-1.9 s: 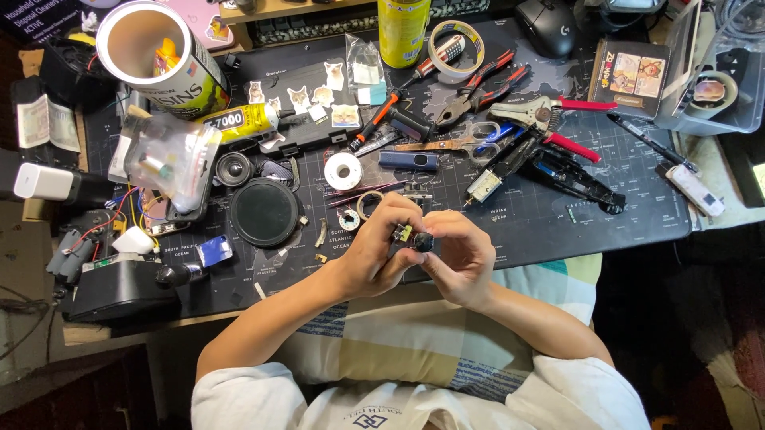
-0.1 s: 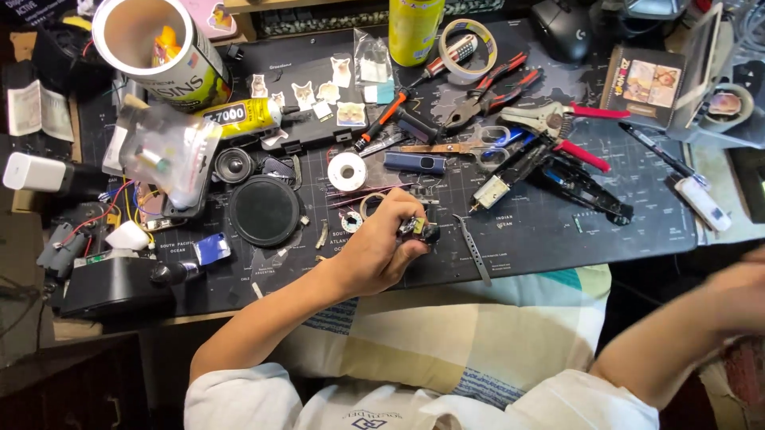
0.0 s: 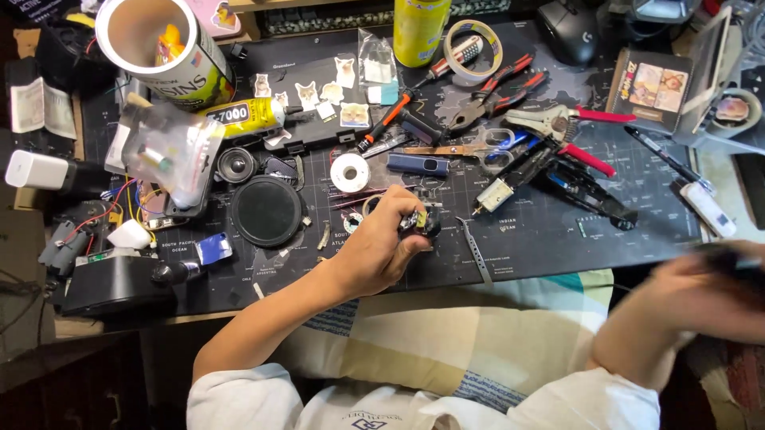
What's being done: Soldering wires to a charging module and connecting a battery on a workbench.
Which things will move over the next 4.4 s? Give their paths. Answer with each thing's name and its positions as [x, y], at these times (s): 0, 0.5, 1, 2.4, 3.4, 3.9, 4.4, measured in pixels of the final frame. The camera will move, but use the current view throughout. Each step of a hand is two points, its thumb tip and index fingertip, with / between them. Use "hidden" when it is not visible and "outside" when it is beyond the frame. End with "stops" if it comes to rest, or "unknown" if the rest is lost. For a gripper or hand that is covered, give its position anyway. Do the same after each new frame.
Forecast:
purple cylindrical battery: [430, 227] [404, 218] stops
black soldering iron: [724, 260] [545, 226] [546, 225] [547, 232] stops
left hand: [422, 238]/[423, 218] [420, 222]/[414, 201] [421, 219]/[413, 201] [424, 223]/[415, 205] stops
right hand: [744, 272]/[748, 271] [606, 232]/[582, 226] [605, 232]/[580, 220] [608, 239]/[584, 226] [605, 241]/[582, 228] stops

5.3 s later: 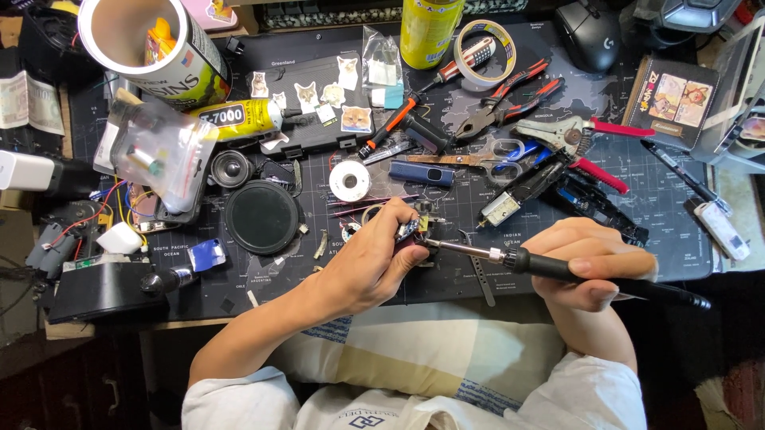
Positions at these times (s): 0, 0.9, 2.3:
small charging module with wires and switch: [412, 227] [412, 226] [393, 208]
purple cylindrical battery: [404, 240] [405, 240] [406, 217]
black soldering iron: [553, 268] [559, 267] outside
left hand: [422, 247]/[415, 229] [421, 245]/[414, 230] [410, 228]/[404, 212]
right hand: [617, 286]/[592, 268] [625, 284]/[597, 266] outside

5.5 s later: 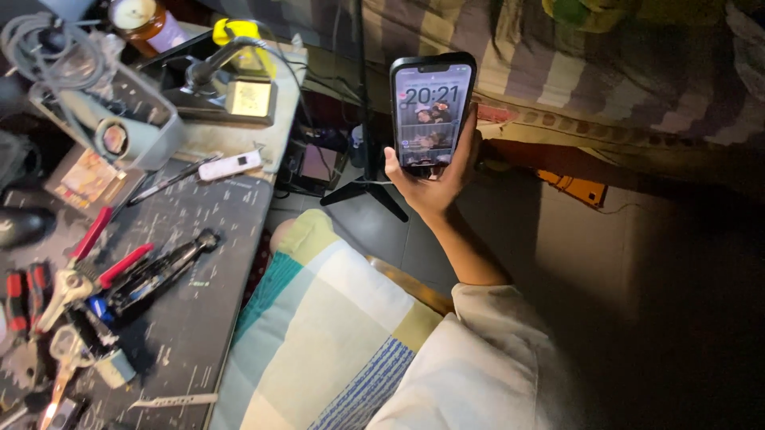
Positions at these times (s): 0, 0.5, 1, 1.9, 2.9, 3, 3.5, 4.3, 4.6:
smartphone in black case: [432, 116] [329, 148] [281, 157] [271, 161] [269, 156] [271, 155] [275, 161] [282, 162] [283, 162]
right hand: [390, 148]/[475, 114] [299, 192]/[378, 137] [261, 221]/[329, 172] [260, 230]/[308, 200] [264, 226]/[296, 200] [265, 225]/[294, 200] [263, 230]/[303, 193] [266, 228]/[302, 184] [268, 228]/[305, 183]

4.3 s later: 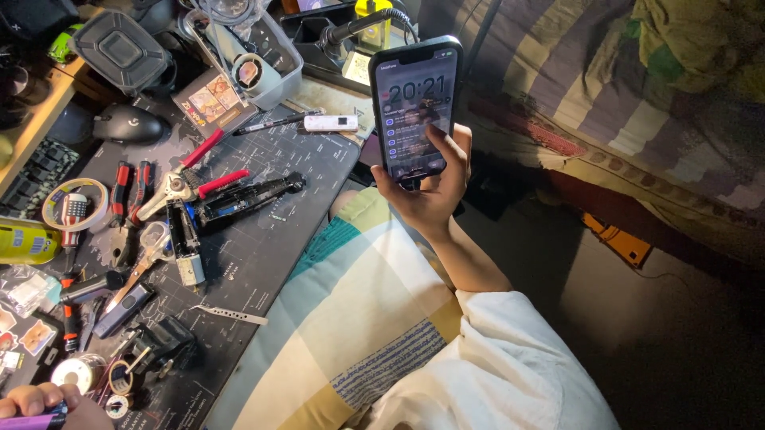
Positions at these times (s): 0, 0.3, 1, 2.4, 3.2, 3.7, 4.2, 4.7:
purple cylindrical battery: [33, 422] [33, 422] [30, 421] [31, 422] [28, 423] outside outside outside
smartphone in black case: [415, 112] [415, 113] [417, 112] [417, 113] [424, 112] [511, 99] hidden hidden
right hand: [377, 169]/[428, 134] [378, 170]/[430, 134] [381, 172]/[444, 138] [381, 172]/[448, 136] [384, 169]/[454, 133] [466, 144]/[510, 115] [501, 49]/[500, 52] [306, 138]/[298, 111]

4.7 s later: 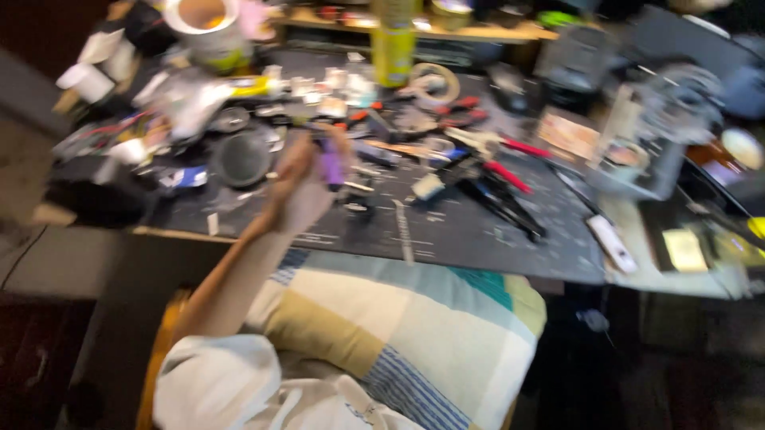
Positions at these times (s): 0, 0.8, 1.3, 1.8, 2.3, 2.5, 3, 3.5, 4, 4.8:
small charging module with wires and switch: hidden [252, 153] [251, 159] [270, 167] [272, 184] [276, 186] [278, 191] [270, 203] [268, 195] [286, 209]
purple cylindrical battery: [330, 164] [266, 162] [283, 160] [309, 165] [313, 167] [311, 167] [314, 169] [310, 169] [303, 192] [312, 203]
left hand: [307, 149]/[338, 147] [257, 166]/[286, 162] [253, 166]/[278, 156] [271, 175]/[295, 150] [277, 195]/[290, 157] [278, 197]/[292, 159] [282, 202]/[296, 182] [286, 208]/[283, 192] [297, 205]/[298, 177] [314, 213]/[317, 193]
right hand: [593, 228]/[611, 208] [269, 187]/[281, 155] [277, 175]/[284, 152] [298, 180]/[305, 150] [298, 189]/[288, 178] [290, 191]/[285, 181] [292, 188]/[288, 184] [297, 188]/[284, 181] [290, 204]/[313, 188] [305, 211]/[323, 198]

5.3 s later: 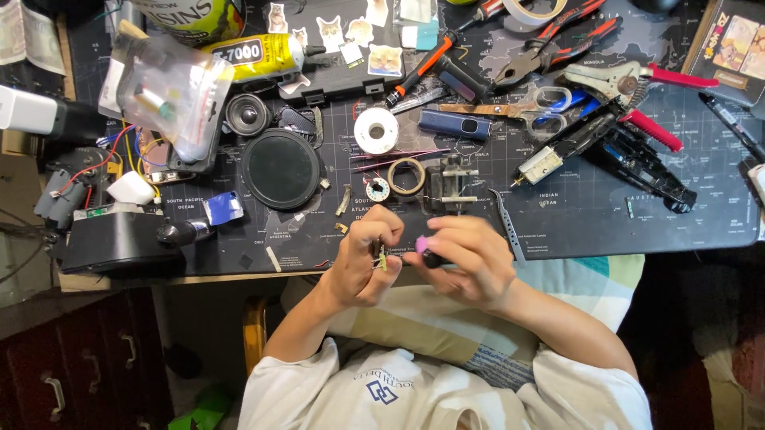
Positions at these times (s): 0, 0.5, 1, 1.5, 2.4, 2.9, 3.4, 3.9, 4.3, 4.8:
small charging module with wires and switch: [379, 254] [381, 238] [380, 237] [383, 244] [382, 238] [385, 235] [386, 234] [386, 232] [388, 234] [394, 224]
purple cylindrical battery: [428, 252] [416, 230] [416, 232] [417, 228] [416, 228] [418, 231] [416, 231] [417, 231] [415, 226] [425, 228]
left hand: [397, 257]/[392, 243] [391, 239]/[392, 238] [401, 238]/[398, 240] [399, 240]/[393, 242] [399, 239]/[390, 231] [408, 240]/[400, 240] [407, 237]/[401, 241] [410, 235]/[405, 241] [402, 231]/[397, 231] [418, 231]/[408, 236]
right hand: [411, 246]/[427, 238] [415, 231]/[419, 220] [416, 233]/[420, 216] [413, 235]/[418, 215] [407, 232]/[415, 213] [413, 241]/[418, 216] [414, 239]/[421, 218] [450, 255]/[464, 233] outside unknown

